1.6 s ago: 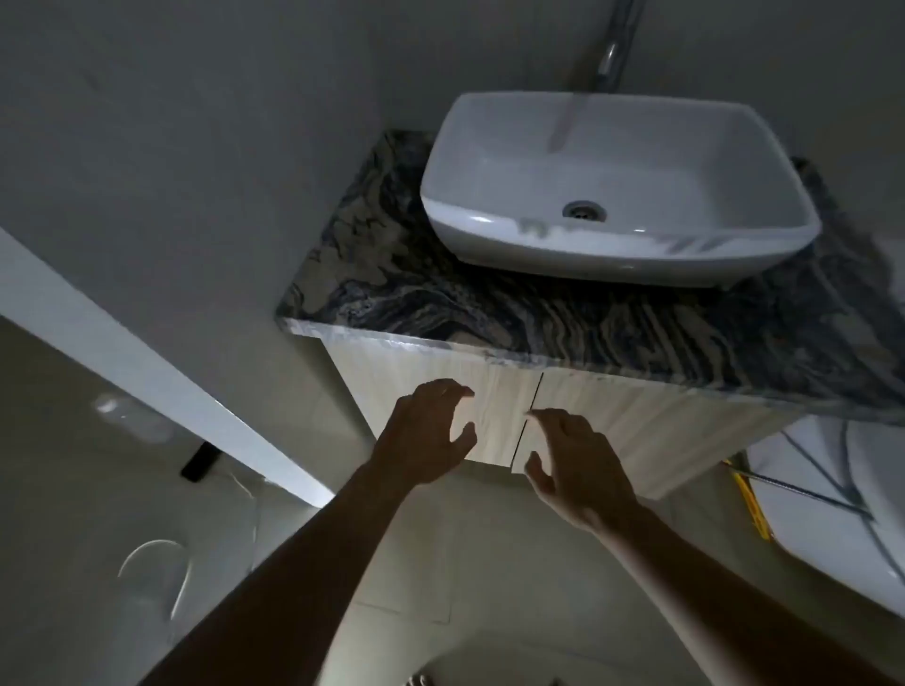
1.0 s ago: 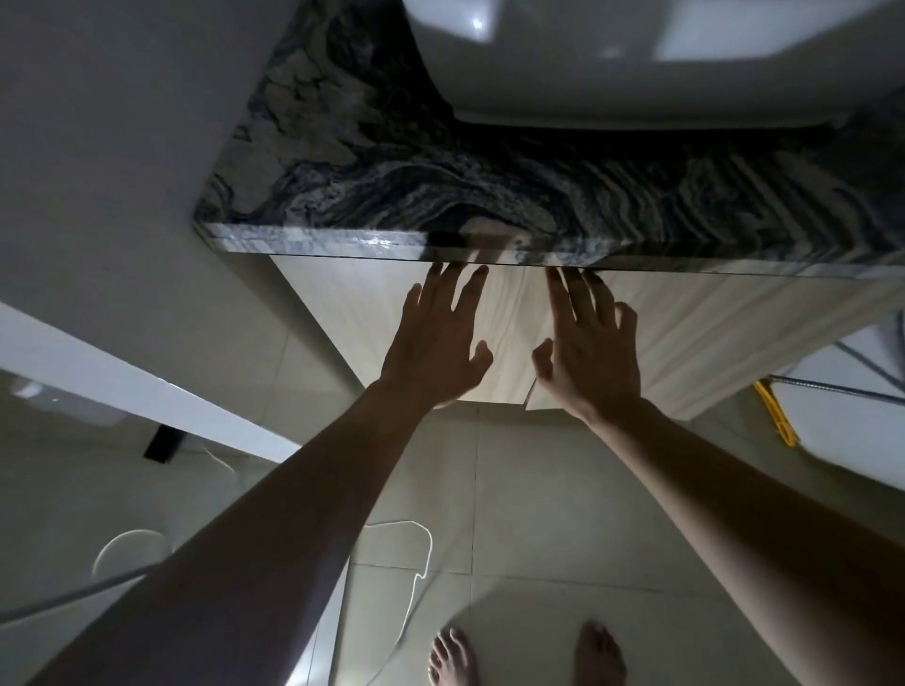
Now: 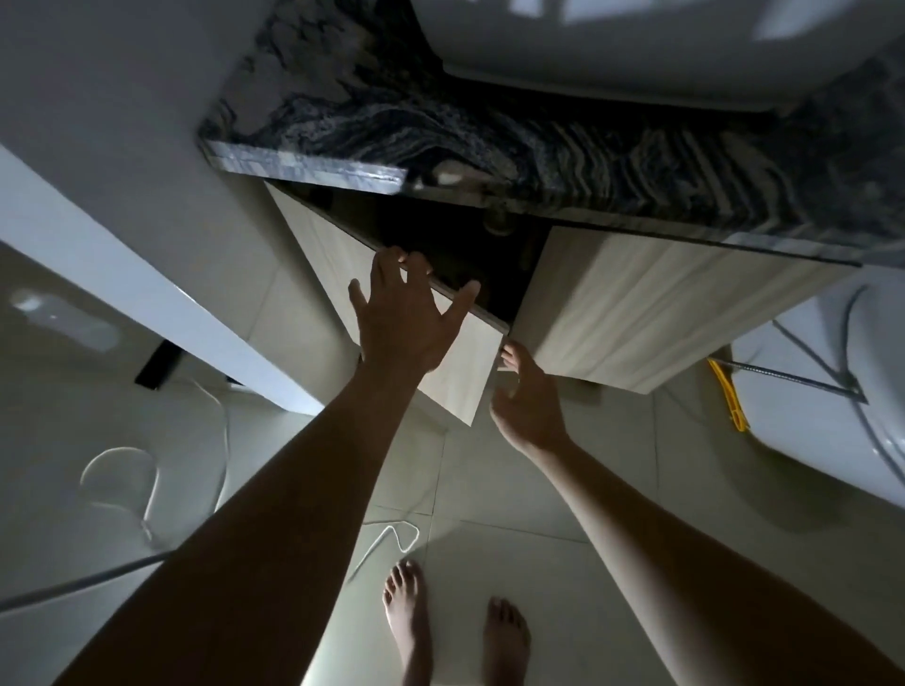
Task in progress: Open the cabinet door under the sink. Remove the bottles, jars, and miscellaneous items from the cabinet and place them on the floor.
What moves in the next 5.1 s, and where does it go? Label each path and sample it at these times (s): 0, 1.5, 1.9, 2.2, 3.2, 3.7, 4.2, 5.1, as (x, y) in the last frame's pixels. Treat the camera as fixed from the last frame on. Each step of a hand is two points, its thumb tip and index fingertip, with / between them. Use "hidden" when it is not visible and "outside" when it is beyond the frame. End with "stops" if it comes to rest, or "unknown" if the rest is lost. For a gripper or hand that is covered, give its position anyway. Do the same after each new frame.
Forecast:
light wood cabinet door: (389, 311) (263, 345) stops
light wood cabinet door: (651, 304) (644, 305) (633, 312) (636, 325) (690, 374) (750, 424) (748, 422) (858, 420)
left hand: (467, 285)/(421, 272) (480, 284)/(466, 237) (559, 271)/(544, 246) (569, 281)/(555, 261) (775, 468)/(788, 416) outside (883, 490)/(904, 440) (634, 298)/(617, 273)
right hand: (503, 395)/(496, 344) (565, 303)/(572, 236) (609, 309)/(641, 241) (617, 333)/(652, 261) (633, 491)/(656, 476) (830, 583)/(818, 576) (835, 574)/(809, 585) (748, 338)/(739, 317)

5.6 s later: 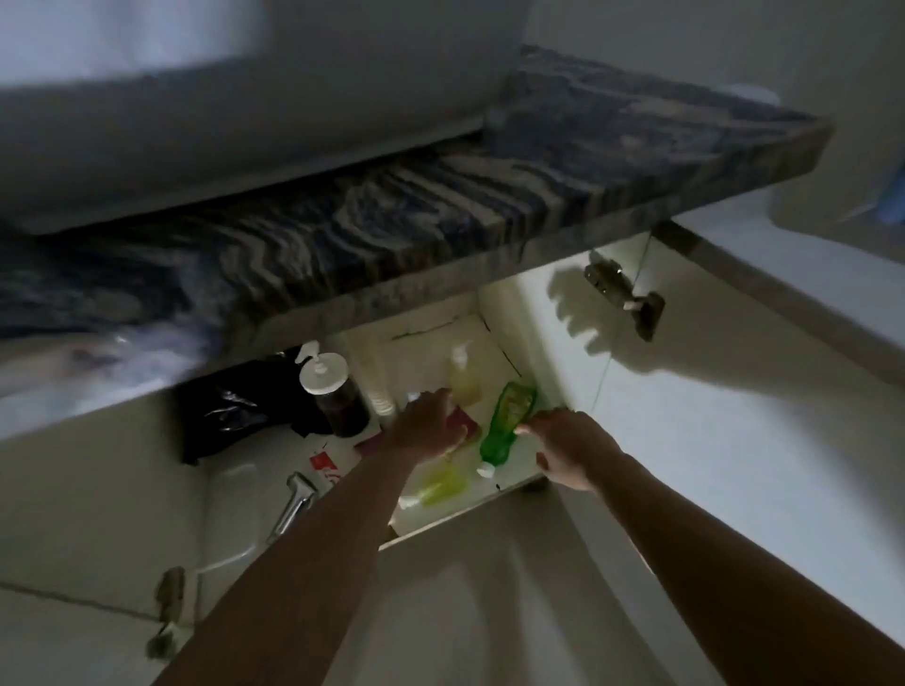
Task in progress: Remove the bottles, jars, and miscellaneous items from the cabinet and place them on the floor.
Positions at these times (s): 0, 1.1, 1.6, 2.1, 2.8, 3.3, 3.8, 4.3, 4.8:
green bottle with white cap: (506, 424) (511, 427) (543, 454) (591, 552) (580, 538) (574, 547) (572, 546) (555, 554) (555, 554)
square pale yellow pump bottle: (462, 376) (463, 383) (482, 410) (545, 529) (530, 532) (532, 536) (530, 531) (511, 543) (511, 543)
left hand: (464, 426)/(451, 390) (465, 389)/(445, 352) (485, 416)/(461, 369) (545, 529)/(535, 480) (528, 532)/(522, 489) (532, 547)/(518, 504) (532, 557)/(513, 502) (448, 441)/(444, 438) (419, 411)/(407, 416)
right hand: (539, 454)/(512, 425) (523, 447)/(494, 422) (535, 444)/(548, 424) (581, 538)/(588, 511) (573, 532)/(581, 504) (569, 547)/(581, 509) (578, 557)/(592, 513) (491, 478)/(495, 463) (426, 496)/(415, 465)

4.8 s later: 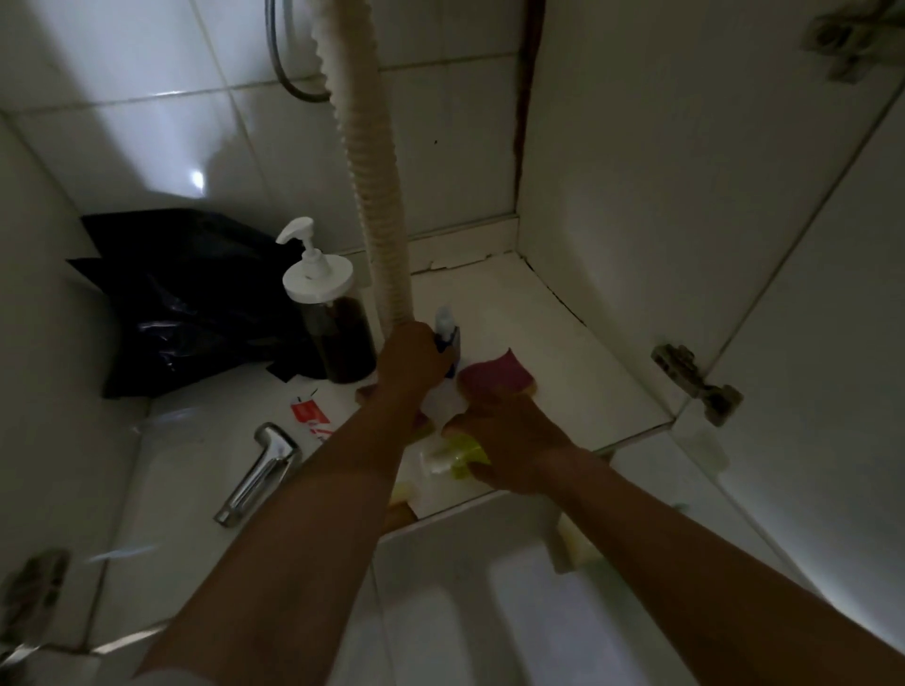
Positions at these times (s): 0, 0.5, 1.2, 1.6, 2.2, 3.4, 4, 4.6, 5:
small blue pump bottle: (447, 347) (463, 348) (511, 577) (497, 548) stops
small yellow-green pump bottle: (461, 455) (544, 417) (566, 577) (537, 551) stops
purple and yellow sponge: (417, 424) (417, 424) (417, 424) (417, 424) (417, 424) (453, 396) (601, 615) (573, 639) (573, 640)
purple and yellow sponge: (496, 379) (496, 379) (496, 379) (496, 379) (496, 379) (534, 406) (675, 663) (622, 639) (627, 644)
left hand: (452, 343)/(433, 352) (466, 339)/(444, 343) (531, 588)/(494, 572) (515, 568)/(487, 563) (501, 579)/(474, 560) (481, 414)/(428, 371) (621, 648)/(592, 604) (583, 653)/(536, 601) (570, 643)/(539, 600)
right hand: (463, 460)/(446, 417) (537, 411)/(554, 368) (557, 594)/(570, 529) (528, 574)/(545, 526) (565, 508)/(561, 477) (523, 425)/(554, 386) (644, 653)/(672, 640) (622, 621)/(657, 597) (636, 612)/(646, 590)

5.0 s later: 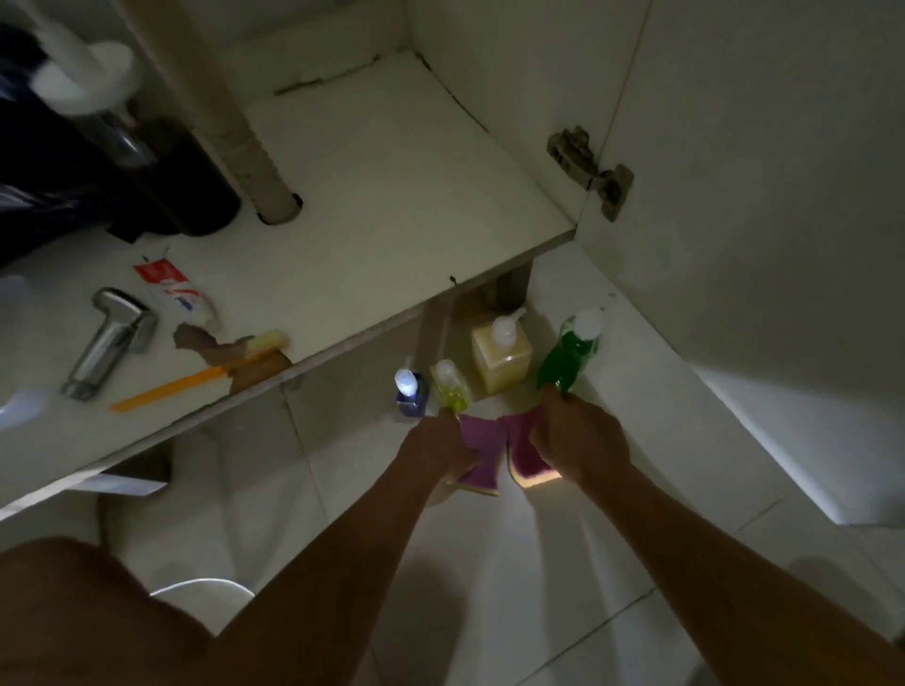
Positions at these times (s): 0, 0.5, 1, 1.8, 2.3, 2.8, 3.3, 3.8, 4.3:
large dark bottle with white pump: (146, 149) (146, 149) (149, 153) (130, 166) (347, 177) (651, 405) (661, 435) (654, 440) hidden
left hand: (476, 455)/(452, 426) (268, 237)/(252, 240) (142, 192)/(77, 140) (176, 220)/(108, 138) (363, 233)/(348, 137) (626, 448)/(641, 376) (616, 476)/(622, 407) (600, 474)/(619, 394) (369, 289)/(362, 256)
right hand: (533, 421)/(546, 402) (294, 174)/(284, 143) (94, 120)/(99, 73) (118, 180)/(78, 53) (344, 154)/(360, 22) (642, 422)/(680, 335) (640, 464)/(691, 390) (639, 497)/(678, 470) (406, 376)/(426, 382)

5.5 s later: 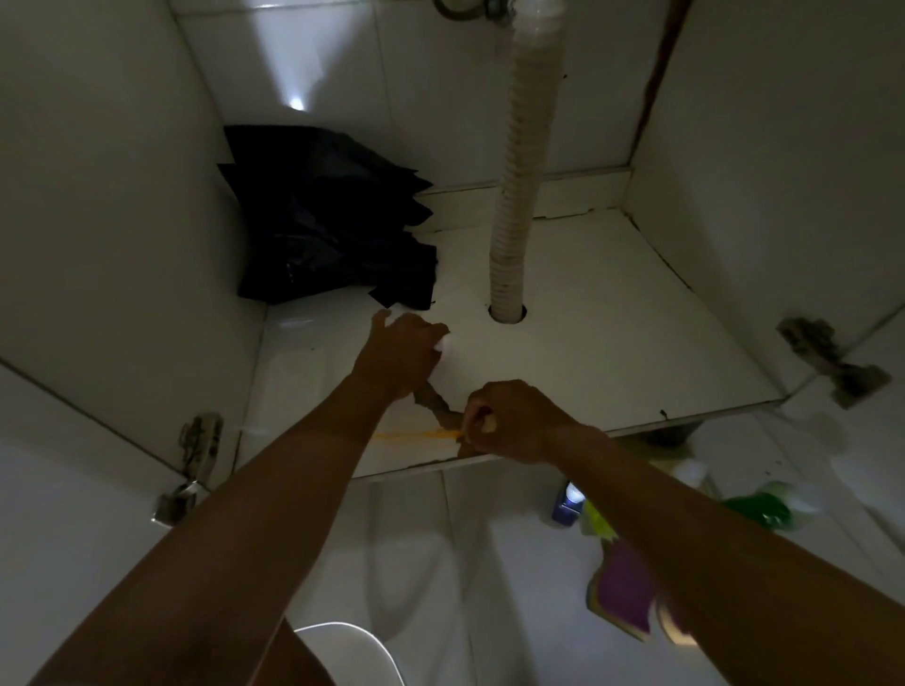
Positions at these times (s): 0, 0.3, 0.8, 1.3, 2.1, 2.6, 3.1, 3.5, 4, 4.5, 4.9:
red and white toothpaste tube: (421, 332) (476, 312) (519, 566) (515, 589) (522, 596) stops
orange toothbrush: (431, 434) (507, 403) (589, 645) (552, 610) (543, 602) stops
chrome bidet sprayer head: (385, 375) (385, 375) (385, 375) (385, 375) (385, 375) (362, 383) (421, 396) (575, 465) outside outside outside
clear plastic container: (287, 375) (287, 375) (287, 375) (287, 375) (285, 372) (284, 369) (302, 371) (430, 387) outside outside outside
left hand: (438, 345)/(438, 336) (495, 312)/(486, 330) (531, 553)/(531, 553) (518, 581)/(505, 557) (466, 439)/(477, 438) (294, 378)/(263, 344) (289, 388)/(265, 347) (399, 373)/(400, 372) (588, 631)/(584, 628) (622, 677)/(626, 671) (616, 560)/(617, 561)
right hand: (466, 438)/(465, 432) (542, 413)/(536, 406) (614, 614)/(592, 589) (546, 569)/(559, 553) (512, 410)/(513, 400) (360, 386)/(377, 354) (403, 393)/(446, 357) (544, 440)/(562, 421) outside/(750, 683) outside (698, 566)/(715, 555)

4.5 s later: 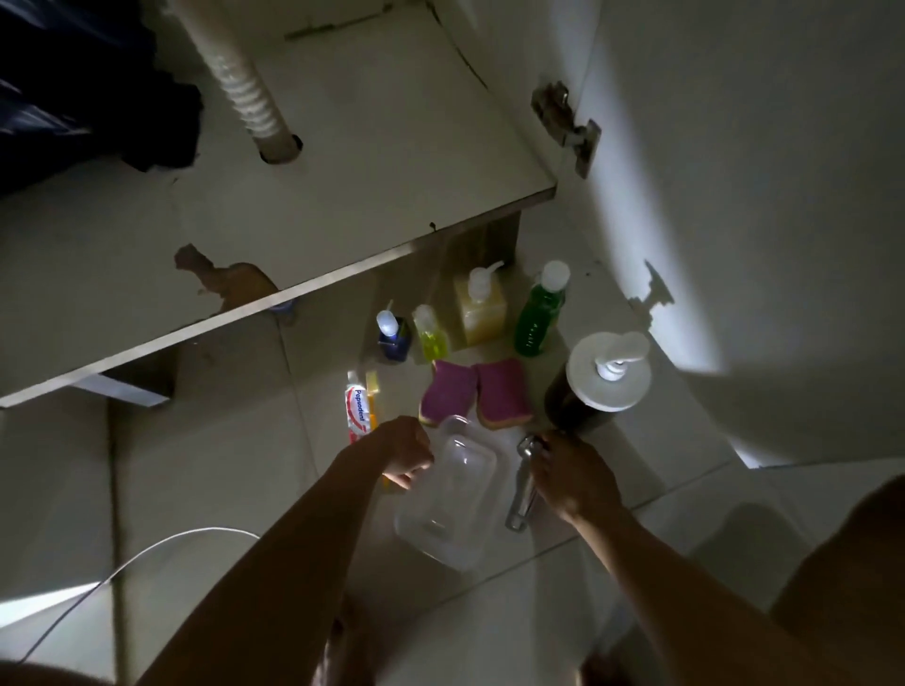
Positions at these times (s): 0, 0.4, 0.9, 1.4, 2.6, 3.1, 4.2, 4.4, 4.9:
clear plastic container: (455, 492) (432, 480) stops
black plastic bag: (82, 92) (82, 92) (82, 92) (50, 75) (16, 90) (42, 396) (144, 514) (120, 531) (67, 515)
left hand: (425, 463)/(430, 459) (384, 370)/(392, 372) (51, 104)/(9, 87) (78, 138)/outside outside outside (139, 471)/(82, 454) (106, 459)/(68, 443) (271, 383)/(266, 375)
right hand: (535, 450)/(539, 452) (450, 358)/(462, 345) (149, 130)/(137, 90) (116, 141)/(118, 66) (53, 82)/(56, 73) (85, 364)/(62, 358) (213, 438)/(242, 433) (192, 443)/(235, 437) (345, 383)/(365, 371)

